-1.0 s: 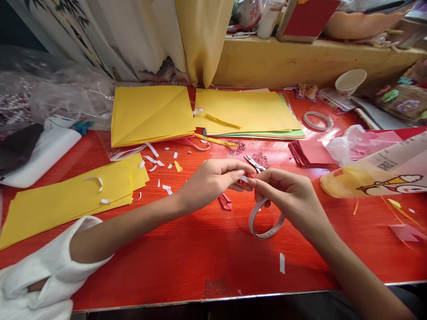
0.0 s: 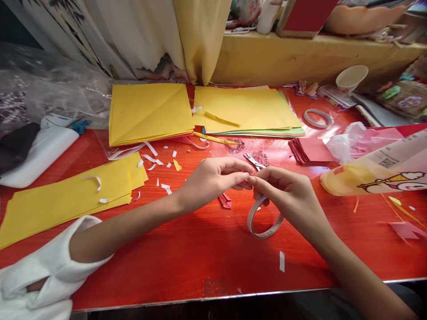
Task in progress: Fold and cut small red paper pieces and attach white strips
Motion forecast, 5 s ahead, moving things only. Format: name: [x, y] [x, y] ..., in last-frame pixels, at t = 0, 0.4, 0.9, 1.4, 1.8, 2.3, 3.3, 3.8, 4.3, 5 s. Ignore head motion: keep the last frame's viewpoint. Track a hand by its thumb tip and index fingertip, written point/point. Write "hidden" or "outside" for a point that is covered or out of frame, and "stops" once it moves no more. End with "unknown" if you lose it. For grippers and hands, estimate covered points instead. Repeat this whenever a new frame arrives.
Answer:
white double-sided tape roll: [266, 217] [266, 213] [271, 217] [268, 214] [269, 216] [272, 199] [273, 196] [275, 198] [276, 199] [282, 209]
folded red paper piece: [244, 184] [241, 180] [240, 181] [240, 180] [243, 181] [240, 175] [234, 165] [233, 164] [235, 170] [236, 167]
left hand: [252, 176]/[257, 174] [247, 173]/[255, 172] [243, 172]/[253, 172] [244, 170]/[254, 170] [245, 171]/[258, 163] [236, 156]/[247, 152] [237, 155]/[246, 157] [250, 170]/[255, 160] [246, 175]/[258, 170] [244, 169]/[258, 164]
right hand: [249, 182]/[253, 190] [250, 182]/[249, 188] [251, 184]/[249, 184] [257, 185]/[250, 177] [257, 185]/[254, 164] [269, 180]/[268, 176] [269, 180]/[269, 181] [271, 180]/[271, 181] [270, 180]/[271, 183] [275, 180]/[272, 178]

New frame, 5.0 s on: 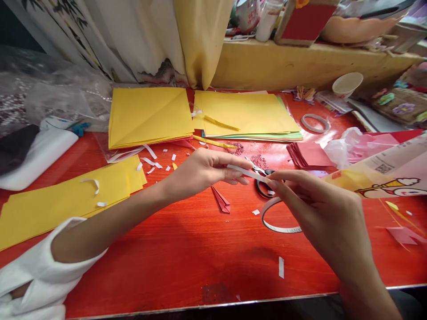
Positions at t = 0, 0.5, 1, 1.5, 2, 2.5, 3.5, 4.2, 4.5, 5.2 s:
white double-sided tape roll: [280, 214] [281, 210] [282, 197] [286, 199] [285, 200] [282, 199] [281, 198] stops
folded red paper piece: [235, 172] [235, 170] [235, 166] [239, 169] [238, 173] [236, 172] [240, 172] [244, 176] [245, 177] [237, 176]
left hand: [243, 174]/[256, 169] [239, 172]/[257, 166] [240, 169]/[254, 162] [239, 173]/[251, 165] [245, 179]/[257, 169] [245, 181]/[257, 169] [251, 177]/[259, 167] [247, 167]/[259, 167] [248, 170]/[258, 168] [245, 159]/[257, 168]
right hand: [274, 185]/[271, 183] [276, 182]/[283, 150] [283, 179]/[290, 156] [291, 180]/[294, 169] [285, 184]/[286, 172] [284, 182]/[285, 171] [283, 177]/[283, 168] [280, 177]/[278, 170] stops

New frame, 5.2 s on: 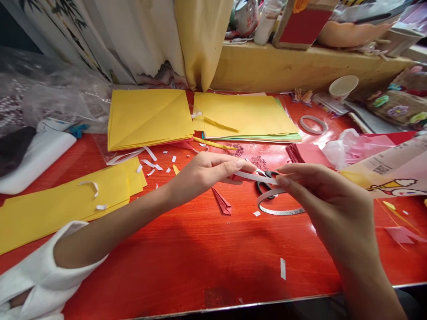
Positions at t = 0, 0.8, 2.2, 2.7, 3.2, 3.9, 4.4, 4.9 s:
folded red paper piece: [239, 178] [244, 179] [242, 178] [238, 180] [242, 184] [242, 188] [244, 180] [243, 179]
left hand: [247, 162]/[259, 170] [249, 173]/[261, 170] [241, 178]/[257, 173] [250, 188]/[258, 179] [247, 192]/[255, 182] [242, 185]/[245, 184] [239, 179]/[250, 179] [247, 180]/[257, 175]
right hand: [281, 182]/[281, 174] [277, 182]/[277, 173] [277, 185]/[275, 178] [276, 183]/[275, 176] [279, 184]/[279, 176] [291, 178]/[293, 167] [287, 180]/[288, 169] [286, 181]/[288, 173]

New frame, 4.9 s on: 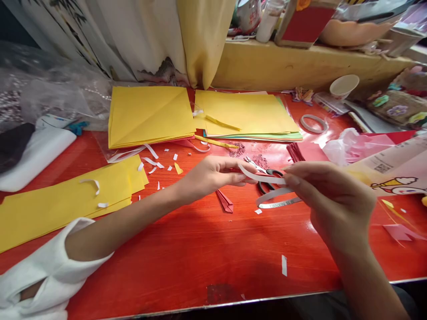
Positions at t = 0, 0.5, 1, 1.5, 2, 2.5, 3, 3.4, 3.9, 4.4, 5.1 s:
white double-sided tape roll: [280, 197] [284, 198] [287, 198] [285, 196] [285, 198] [285, 199] [292, 207] [280, 217] [283, 215] [284, 223] [290, 212]
folded red paper piece: [246, 177] [246, 177] [246, 178] [252, 179] [248, 179] [247, 180] [236, 178] [231, 177] [230, 179] [227, 181] [233, 184]
left hand: [250, 178]/[260, 173] [251, 186]/[266, 173] [251, 185]/[264, 173] [255, 178]/[264, 174] [250, 180]/[262, 174] [248, 183]/[260, 175] [244, 183]/[260, 177] [247, 181]/[252, 176] [231, 174]/[233, 175] [228, 178]/[226, 175] [223, 190]/[230, 184]
right hand: [289, 179]/[293, 170] [288, 174]/[290, 168] [288, 173]/[290, 168] [287, 174]/[286, 169] [285, 175]/[284, 171] [281, 176]/[280, 173] [298, 174]/[299, 170] [270, 196]/[264, 192] [270, 198]/[263, 194] [274, 197]/[271, 195] [277, 181]/[273, 180]

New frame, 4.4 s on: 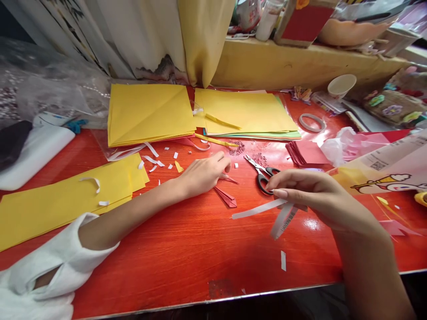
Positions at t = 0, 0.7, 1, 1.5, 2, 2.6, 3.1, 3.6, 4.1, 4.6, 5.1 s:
white double-sided tape roll: [284, 219] [290, 208] [297, 198] [281, 204] [278, 182] [258, 170] [258, 182] [289, 207] [288, 189] [275, 173] [304, 177]
folded red paper piece: [228, 179] [233, 182] [233, 182] [227, 176] [227, 157] [230, 146] [226, 147] [227, 149] [236, 158] [255, 180] [251, 161]
left hand: [228, 176]/[226, 173] [223, 187]/[230, 182] [215, 184]/[234, 179] [223, 176]/[221, 174] [232, 167]/[226, 168] [240, 159]/[235, 158] [239, 155]/[230, 152] [242, 152]/[239, 163] [252, 168]/[246, 171] [273, 194]/[264, 193] [242, 150]/[241, 166]
right hand: [275, 194]/[271, 192] [278, 178]/[274, 177] [292, 164]/[287, 163] [270, 173]/[264, 175] [298, 158]/[288, 150] [274, 176]/[272, 156] [269, 180]/[262, 171] [291, 178]/[285, 172] [298, 174]/[304, 155] [274, 185]/[301, 150] [311, 174]/[318, 164]

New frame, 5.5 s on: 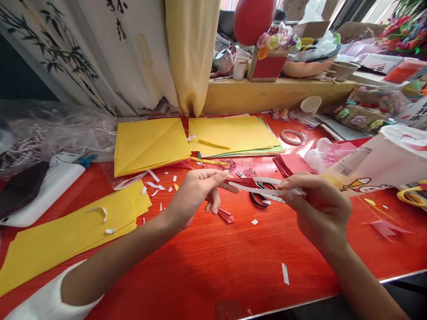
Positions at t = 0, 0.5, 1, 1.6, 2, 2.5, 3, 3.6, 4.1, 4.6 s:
white double-sided tape roll: [277, 190] [272, 190] [270, 190] [265, 192] stops
left hand: [231, 172]/[235, 188] [234, 175]/[238, 189] [232, 172]/[243, 186] [231, 173]/[242, 186] [233, 175]/[240, 185] [233, 173]/[241, 185] [232, 172]/[241, 184] [235, 176]/[242, 186] [237, 179]/[239, 184] [232, 177]/[237, 184]
right hand: [281, 192]/[283, 187] [276, 187]/[276, 182] [274, 183]/[275, 179] [276, 186]/[279, 182] [271, 185]/[272, 181] [270, 182]/[271, 178] stops

